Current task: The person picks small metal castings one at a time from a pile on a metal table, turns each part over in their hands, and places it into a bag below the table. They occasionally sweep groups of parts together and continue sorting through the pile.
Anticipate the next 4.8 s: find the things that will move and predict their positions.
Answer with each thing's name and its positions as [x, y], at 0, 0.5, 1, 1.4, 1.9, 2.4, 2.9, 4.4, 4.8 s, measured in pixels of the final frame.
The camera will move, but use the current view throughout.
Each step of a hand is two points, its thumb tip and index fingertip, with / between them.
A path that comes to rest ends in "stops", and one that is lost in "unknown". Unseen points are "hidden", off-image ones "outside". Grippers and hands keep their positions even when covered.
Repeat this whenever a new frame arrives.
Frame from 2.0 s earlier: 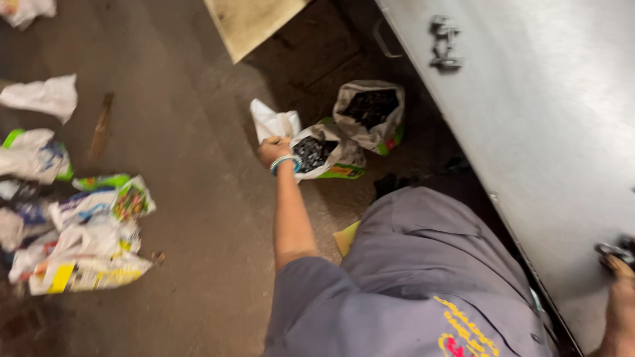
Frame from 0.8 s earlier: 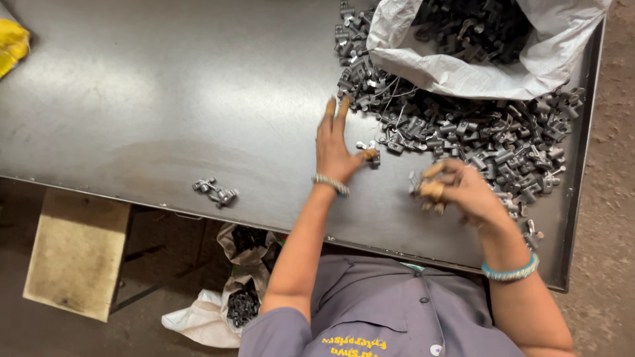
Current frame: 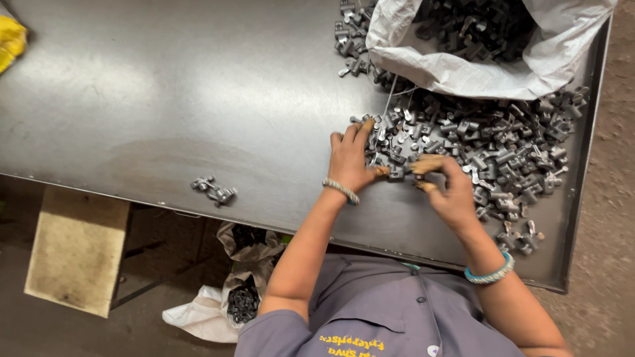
small grey metal casting: [398, 173] [428, 198] [425, 211] hidden hidden hidden hidden hidden hidden
small grey metal casting: hidden hidden [398, 188] [398, 191] [436, 205] [435, 203] hidden hidden hidden
small grey metal casting: hidden [404, 161] [404, 161] [404, 161] [401, 167] [411, 178] [407, 177] [412, 205] [428, 205]
small grey metal casting: hidden hidden hidden hidden hidden hidden hidden [374, 176] [384, 183]
left hand: [382, 171]/[372, 118] [413, 201]/[410, 179] [397, 216]/[391, 196] [401, 212]/[388, 157] [401, 212]/[395, 158] [411, 224]/[408, 178] [395, 214]/[385, 178] [374, 191]/[364, 165] [387, 198]/[384, 177]
right hand: [422, 183]/[423, 170] [453, 202]/[458, 185] [431, 198]/[431, 189] [408, 186]/[417, 161] [428, 214]/[432, 196] [449, 212]/[448, 196] [422, 181]/[437, 150] [401, 214]/[418, 192] [444, 205]/[444, 195]

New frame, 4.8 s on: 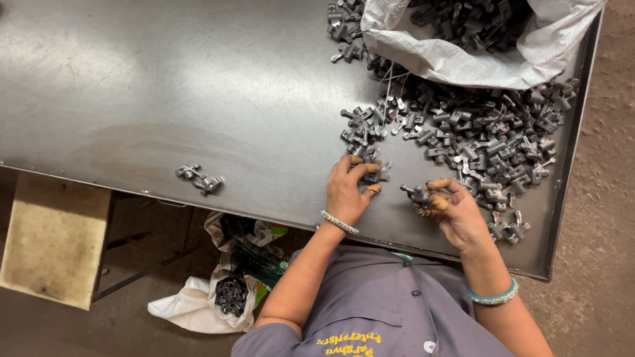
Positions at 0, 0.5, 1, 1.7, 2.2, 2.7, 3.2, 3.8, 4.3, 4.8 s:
small grey metal casting: [375, 174] [406, 199] hidden hidden hidden hidden hidden hidden hidden hidden
small grey metal casting: hidden [396, 178] [392, 181] [398, 169] [430, 165] [435, 181] hidden hidden hidden hidden
small grey metal casting: hidden hidden hidden hidden [412, 193] [412, 193] [414, 197] [426, 188] [410, 200] hidden
left hand: [378, 189]/[376, 167] [393, 196]/[391, 170] [364, 184]/[363, 158] [374, 171]/[373, 154] [370, 169]/[366, 153] [373, 162]/[354, 106] [384, 184]/[370, 139] [406, 196]/[408, 178] [390, 193]/[387, 185] [368, 176]/[372, 164]
right hand: [434, 196]/[433, 186] [422, 208]/[419, 195] [389, 190]/[392, 169] [396, 184]/[413, 162] [437, 169]/[437, 159] [434, 175]/[438, 151] [407, 203]/[412, 190] [446, 192]/[447, 178] [424, 190]/[426, 181] [417, 174]/[419, 153]

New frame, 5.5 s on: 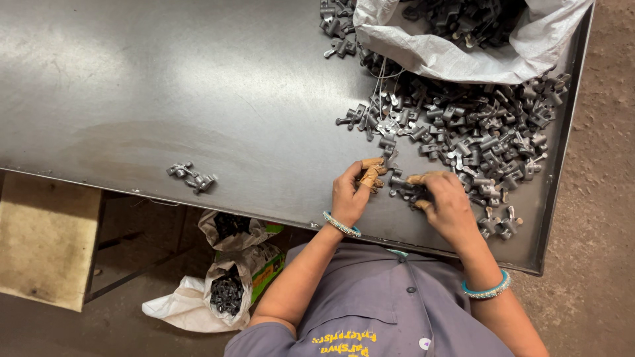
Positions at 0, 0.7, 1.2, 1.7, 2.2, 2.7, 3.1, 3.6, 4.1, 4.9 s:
small grey metal casting: [398, 183] [398, 183] [398, 185] [399, 194] [410, 201] [215, 217] [189, 245] hidden hidden hidden
small grey metal casting: hidden [386, 162] [385, 161] [390, 163] [402, 173] [406, 175] [407, 182] [421, 183] hidden hidden
small grey metal casting: hidden hidden hidden hidden [391, 149] [391, 149] [391, 149] [391, 149] [391, 149] [421, 184]
left hand: [372, 174]/[377, 161] [369, 171]/[373, 157] [369, 163]/[384, 136] [378, 166]/[388, 146] [396, 198]/[389, 179] [221, 221]/[206, 214] [180, 240]/[168, 245] [145, 199]/[141, 209] [355, 143]/[346, 97] [382, 180]/[392, 163]
right hand: [420, 202]/[422, 178] [430, 196]/[420, 189] [415, 185]/[402, 168] [407, 210]/[422, 184] [414, 208]/[423, 192] [389, 184]/[411, 165] [407, 191]/[419, 177] [439, 185]/[432, 177] [424, 137]/[432, 116] [430, 192]/[429, 180]

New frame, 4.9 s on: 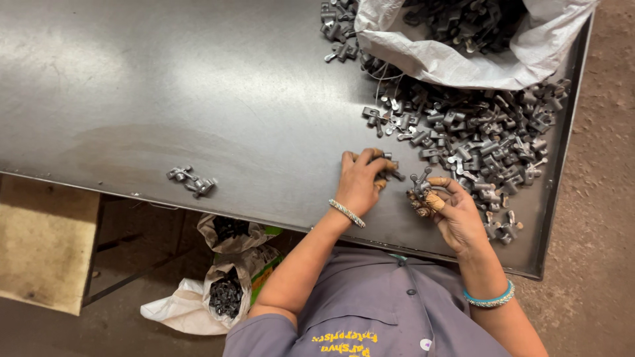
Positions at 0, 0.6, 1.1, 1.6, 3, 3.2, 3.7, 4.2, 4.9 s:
small grey metal casting: [390, 171] [405, 182] [405, 182] [405, 182] [407, 205] [414, 202] [432, 168] hidden hidden
small grey metal casting: hidden [387, 186] [387, 186] [387, 186] [387, 186] [387, 186] [387, 186] [385, 202] [409, 201]
small grey metal casting: hidden hidden [427, 169] [432, 185] hidden hidden hidden hidden hidden
left hand: [382, 183]/[392, 166] [390, 128]/[401, 101] [388, 140]/[387, 120] [364, 162]/[360, 139] [374, 184]/[370, 163] [392, 204]/[397, 182] [362, 175]/[365, 161] [360, 177]/[363, 163] [378, 182]/[391, 187]
right hand: [430, 196]/[429, 184] [427, 150]/[439, 126] [412, 174]/[425, 160] [455, 187]/[443, 175] [407, 213]/[413, 200] [425, 205]/[424, 198] [431, 183]/[435, 162] [400, 206]/[394, 189] [423, 199]/[417, 193]

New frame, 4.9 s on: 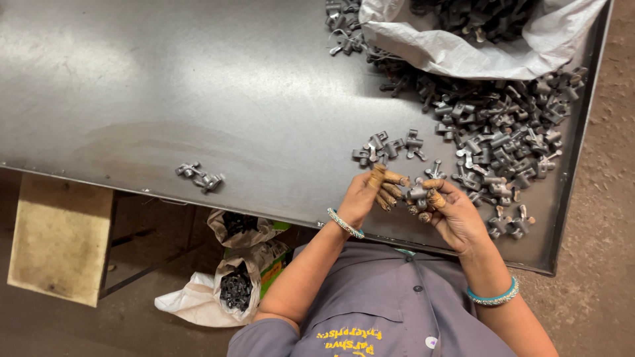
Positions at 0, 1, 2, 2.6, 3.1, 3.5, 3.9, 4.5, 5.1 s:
small grey metal casting: [417, 195] [229, 235] hidden hidden hidden hidden hidden hidden hidden
small grey metal casting: [435, 173] [408, 190] [430, 186] hidden hidden hidden hidden hidden hidden
small grey metal casting: [414, 145] [414, 145] [414, 145] [414, 145] [415, 196] [425, 190] [416, 188] hidden hidden
small grey metal casting: [363, 156] [363, 156] [363, 156] [369, 160] hidden hidden hidden [408, 175] [398, 192]
left hand: [386, 177]/[398, 181] [223, 224]/[219, 228] [201, 162]/[194, 161] [374, 183]/[376, 131] [381, 183]/[385, 138] [386, 187]/[391, 144] [384, 188]/[388, 143] [368, 183]/[371, 147] [395, 176]/[393, 164]
right hand: [432, 194]/[425, 187] [410, 203]/[423, 183] [448, 189]/[434, 180] [428, 150]/[419, 120] [418, 204]/[421, 180] [437, 190]/[431, 180] [422, 193]/[417, 182] [418, 191]/[409, 172] [407, 198]/[406, 162]

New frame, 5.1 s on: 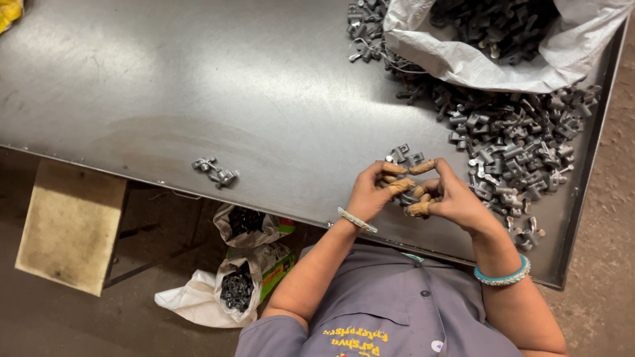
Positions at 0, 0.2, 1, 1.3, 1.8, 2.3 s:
small grey metal casting: [407, 198] [362, 188] hidden hidden hidden hidden
small grey metal casting: [401, 155] [401, 155] [401, 155] [401, 155] [401, 155] [426, 175]
left hand: [405, 183]/[403, 171] [358, 177]/[352, 171] [157, 204]/[148, 209] [207, 158]/[194, 150] [384, 187]/[373, 149] [386, 187]/[380, 155]
right hand: [416, 205]/[416, 169] [414, 191]/[421, 160] [434, 187]/[430, 176] [445, 187]/[432, 183] [406, 168]/[410, 132] [432, 176]/[429, 159]

